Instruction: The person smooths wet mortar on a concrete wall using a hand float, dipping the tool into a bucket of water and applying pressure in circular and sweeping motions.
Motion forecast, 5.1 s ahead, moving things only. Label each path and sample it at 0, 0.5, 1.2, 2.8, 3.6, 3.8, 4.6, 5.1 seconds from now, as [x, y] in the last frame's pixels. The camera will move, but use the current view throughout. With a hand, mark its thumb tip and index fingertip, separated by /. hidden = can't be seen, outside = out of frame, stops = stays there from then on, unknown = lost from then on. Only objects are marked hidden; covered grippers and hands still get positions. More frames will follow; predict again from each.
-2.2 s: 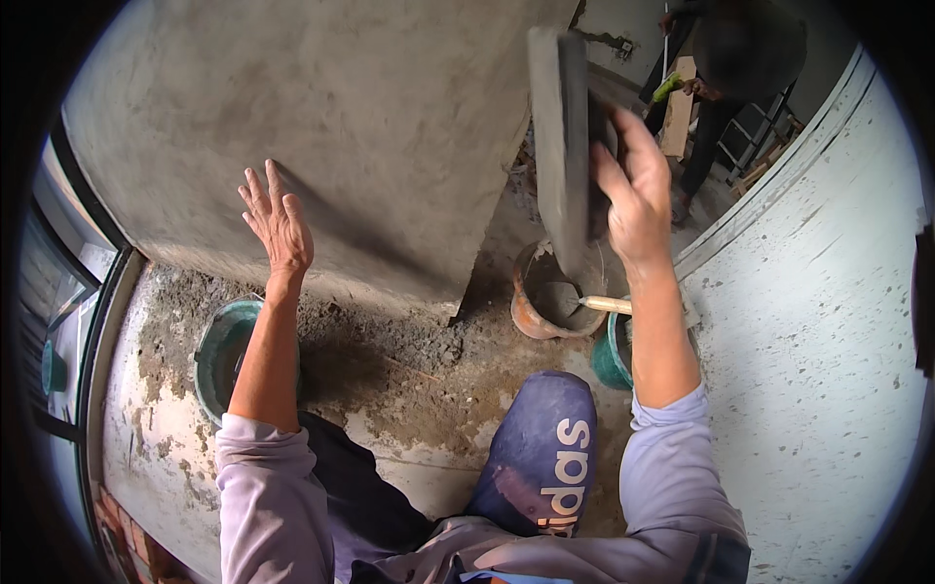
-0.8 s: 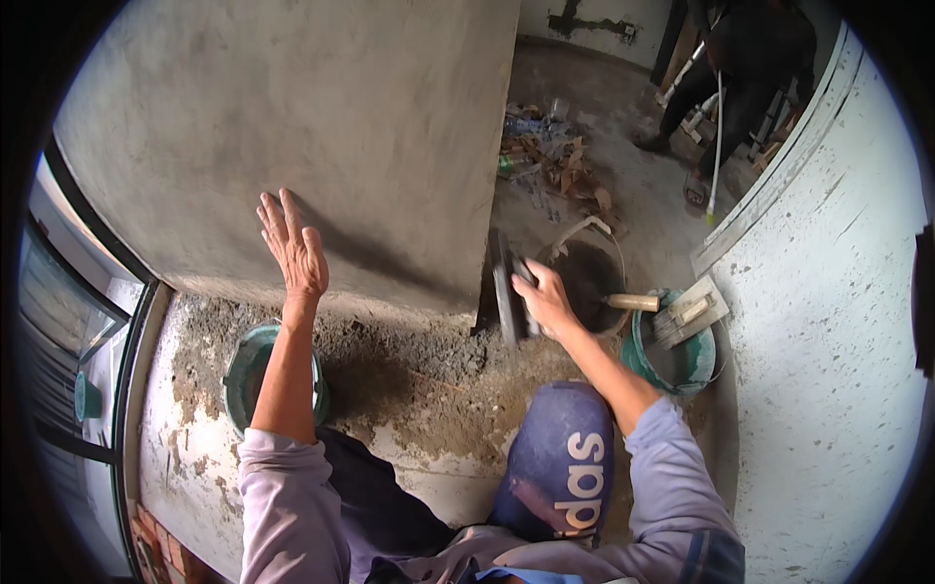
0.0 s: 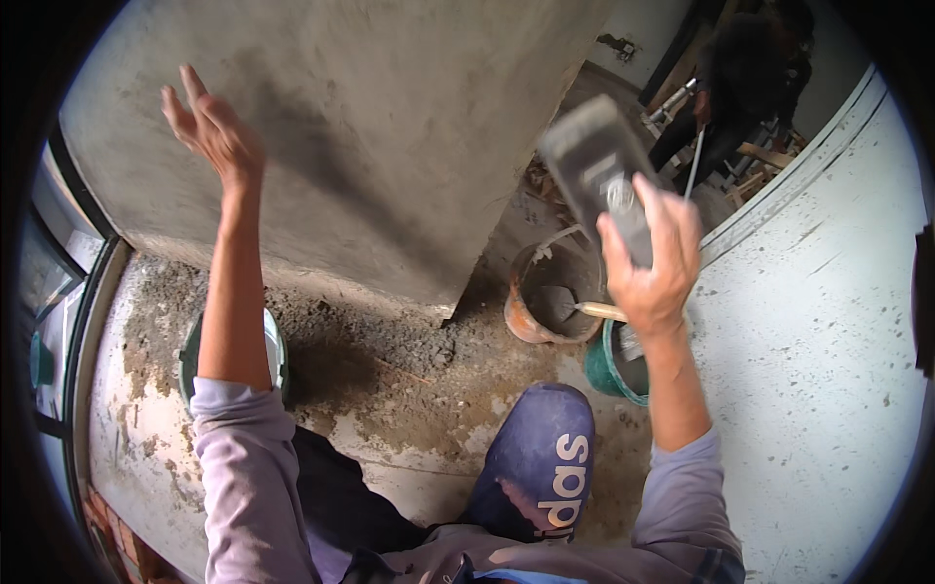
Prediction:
dark rectangular hand float: [611, 182] [471, 264] [472, 291] [518, 155] [689, 381] [641, 365] [510, 276] [495, 271]
left hand: [211, 111]/[191, 68] [191, 110]/[199, 55] unknown
right hand: [599, 218]/[631, 173] [486, 268]/[466, 236] [481, 301]/[469, 272] [518, 196]/[514, 137] [673, 361]/[677, 343] [633, 374]/[644, 363] [543, 306]/[525, 263] [517, 293]/[492, 253]

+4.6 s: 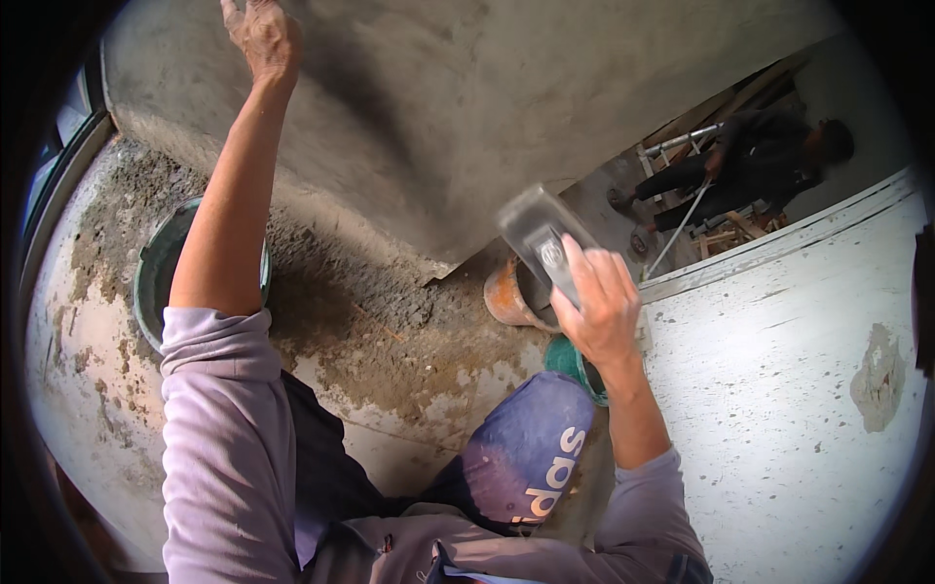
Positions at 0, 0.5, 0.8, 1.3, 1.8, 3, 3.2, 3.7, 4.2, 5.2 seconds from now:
dark rectangular hand float: [552, 248] [529, 241] [509, 190] [470, 209] [517, 194] [529, 199] [625, 121] [606, 105] [586, 101] [432, 210]
left hand: outside outside outside [217, 20]/[209, 15] [203, 33]/[199, 29] [226, 14]/outside [217, 9]/outside outside [612, 69]/[597, 12] [428, 208]/[414, 181]
right hand: [570, 284]/[576, 240] [540, 267]/[536, 223] [531, 226]/[528, 176] [499, 238]/[494, 188] [531, 226]/[528, 175] [549, 218]/[554, 166] [590, 152]/[623, 101] [577, 126]/[636, 61] [651, 158]/[659, 107] [515, 409]/[490, 396]

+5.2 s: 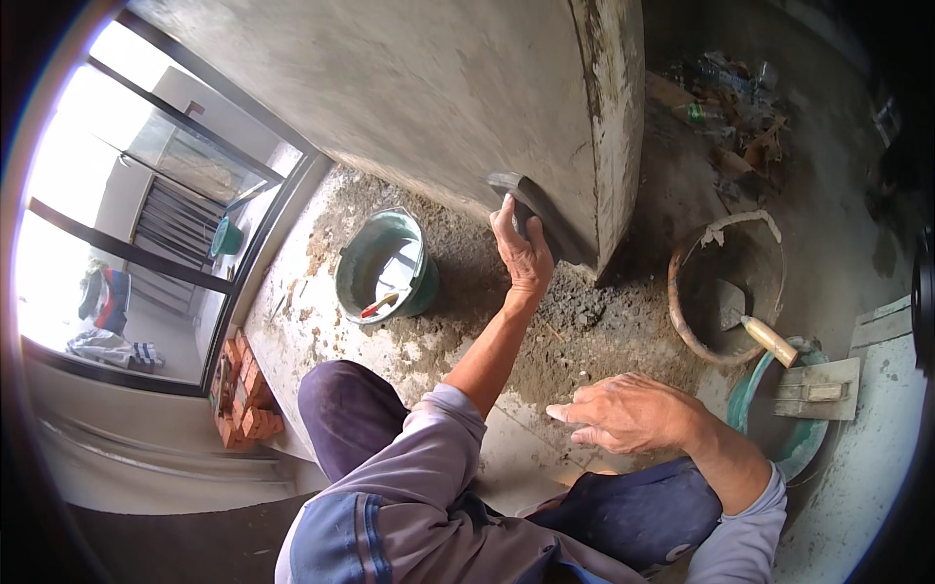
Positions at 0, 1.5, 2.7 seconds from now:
dark rectangular hand float: [529, 212] [511, 180] [529, 202]
left hand: [526, 210]/[498, 188] [528, 174]/[500, 148] [543, 199]/[525, 177]
right hand: [573, 439]/[560, 415] [567, 388]/[555, 357] [562, 374]/[554, 347]

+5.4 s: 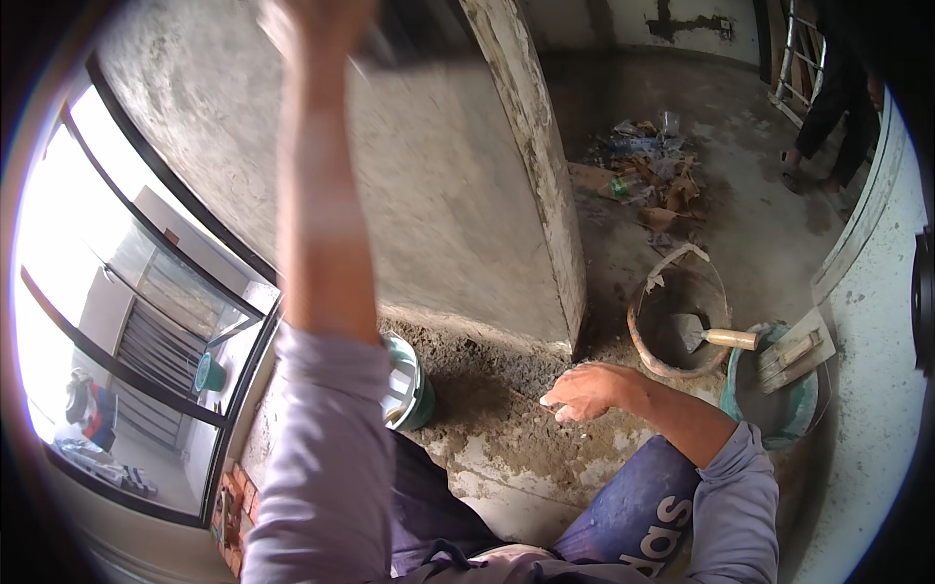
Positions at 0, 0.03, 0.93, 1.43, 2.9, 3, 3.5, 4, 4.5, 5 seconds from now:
dark rectangular hand float: [383, 29] [414, 54] [488, 98] [509, 288] [578, 170] [590, 172] [598, 221] [740, 366] [683, 341] [705, 357]
left hand: outside outside [495, 85]/[460, 51] [473, 267]/[491, 221] unknown
right hand: [560, 420]/[553, 406] [562, 421]/[555, 406] [566, 429]/[561, 413] [606, 320]/[589, 315] [593, 179]/[608, 123] [596, 179]/[612, 130] [603, 206]/[611, 170] [755, 342]/[748, 335] [692, 310]/[692, 314] [727, 346]/[715, 345]

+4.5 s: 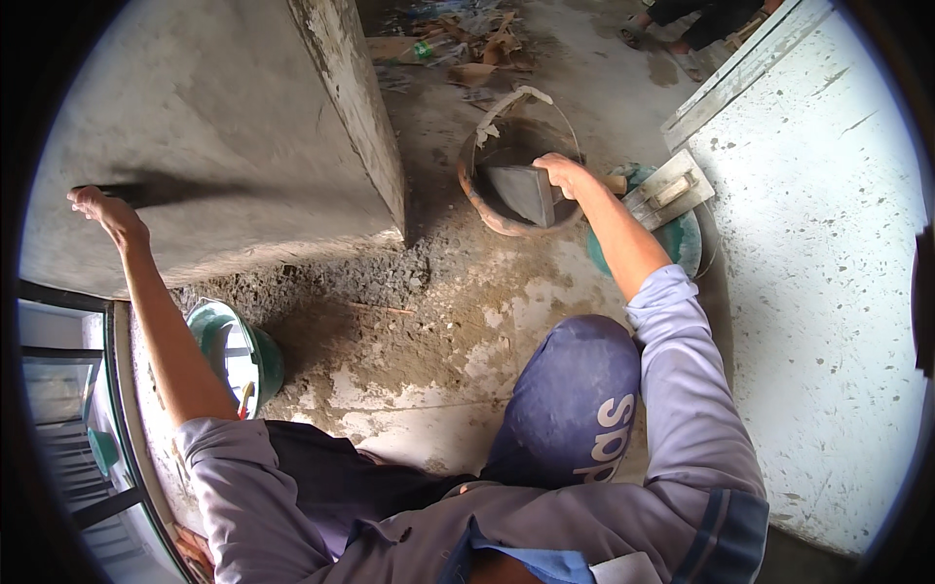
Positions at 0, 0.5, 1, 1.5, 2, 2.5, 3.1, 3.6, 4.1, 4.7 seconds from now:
dark rectangular hand float: [523, 194] [557, 207] [461, 186] [430, 141] [431, 139] [419, 162] [420, 180] [426, 167] [573, 202] [531, 204]
left hand: [82, 193]/[96, 186] [75, 205]/[77, 192] [82, 187]/[96, 171] [74, 195]/[85, 169] [73, 193]/[79, 161] [77, 185]/[76, 164] [75, 187]/[77, 160] [74, 186]/[81, 154] unknown
right hand: [527, 160]/[528, 164] [581, 192]/[565, 192] [496, 215]/[491, 160] [478, 171]/[419, 142] [474, 171]/[417, 148] [445, 187]/[403, 172] [460, 201]/[413, 186] [468, 191]/[418, 169] [565, 188]/[557, 160] [540, 173]/[537, 181]

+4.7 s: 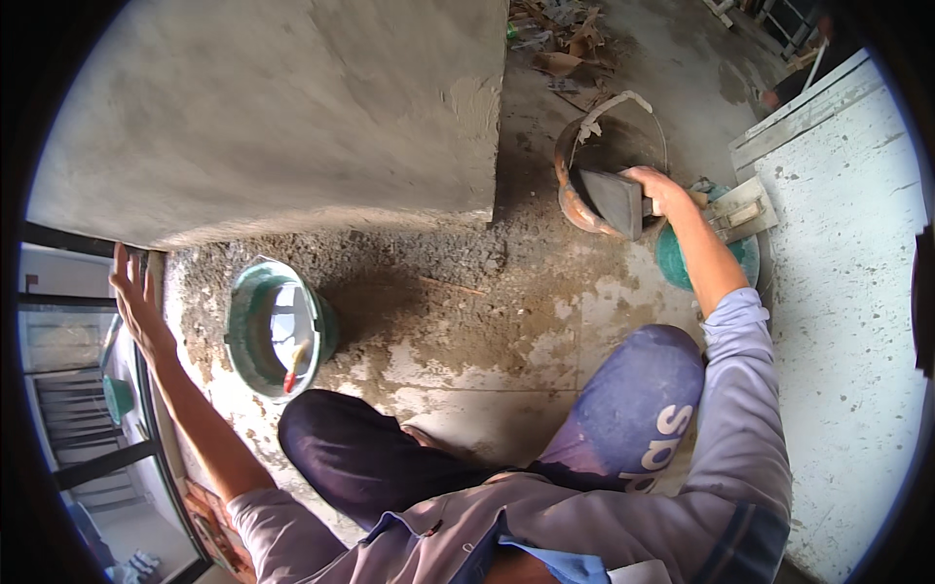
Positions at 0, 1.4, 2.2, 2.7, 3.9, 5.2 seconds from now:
dark rectangular hand float: [614, 201] [518, 241] [527, 207] [528, 185] [616, 277] [653, 323]
left hand: [113, 277]/[122, 242] [184, 158]/[163, 136] [187, 160]/[172, 136] [185, 166]/[170, 139] [194, 157]/[175, 137] [251, 374]/[242, 355]
right hand: [626, 173]/[622, 180] [518, 253]/[492, 235] [526, 230]/[492, 206] [525, 203]/[496, 180] [639, 312]/[638, 263] [668, 324]/[653, 328]

